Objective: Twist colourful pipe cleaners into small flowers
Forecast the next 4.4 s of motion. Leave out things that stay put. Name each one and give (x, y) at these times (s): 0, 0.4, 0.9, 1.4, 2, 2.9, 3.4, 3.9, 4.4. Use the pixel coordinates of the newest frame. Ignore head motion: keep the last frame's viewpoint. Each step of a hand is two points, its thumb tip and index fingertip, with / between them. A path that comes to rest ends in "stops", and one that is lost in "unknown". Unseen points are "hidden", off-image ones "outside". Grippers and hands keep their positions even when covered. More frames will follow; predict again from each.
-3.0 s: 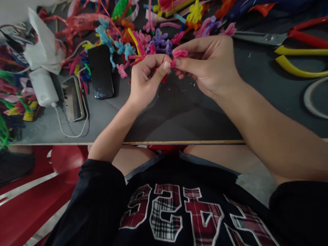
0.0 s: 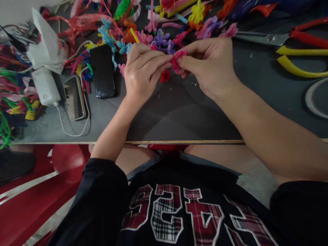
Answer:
hot pink pipe cleaner flower: (178, 59) (177, 62) (175, 63) (178, 55) (177, 58) (176, 61) (177, 57) (173, 65) (177, 56)
left hand: (167, 71)/(167, 57) (171, 69)/(167, 63) (175, 65)/(167, 66) (171, 58)/(171, 54) (165, 73)/(164, 59) (174, 72)/(169, 67) (174, 59)/(169, 65) (177, 64)/(166, 70) (174, 60)/(171, 62)
right hand: (169, 61)/(172, 60) (169, 62)/(175, 67) (168, 64)/(173, 69) (172, 54)/(173, 56) (168, 59)/(172, 61) (168, 62)/(171, 62) (173, 59)/(172, 64) (171, 66)/(164, 70) (169, 60)/(173, 62)

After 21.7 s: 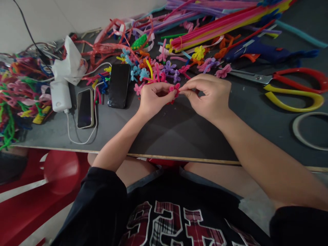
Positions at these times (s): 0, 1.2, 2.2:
hot pink pipe cleaner flower: (175, 90) (175, 84) (177, 81)
left hand: (178, 92)/(176, 92) (174, 84)/(175, 82) (179, 85)/(175, 86)
right hand: (178, 90)/(176, 94) (180, 81)/(178, 85) (178, 85)/(178, 86)

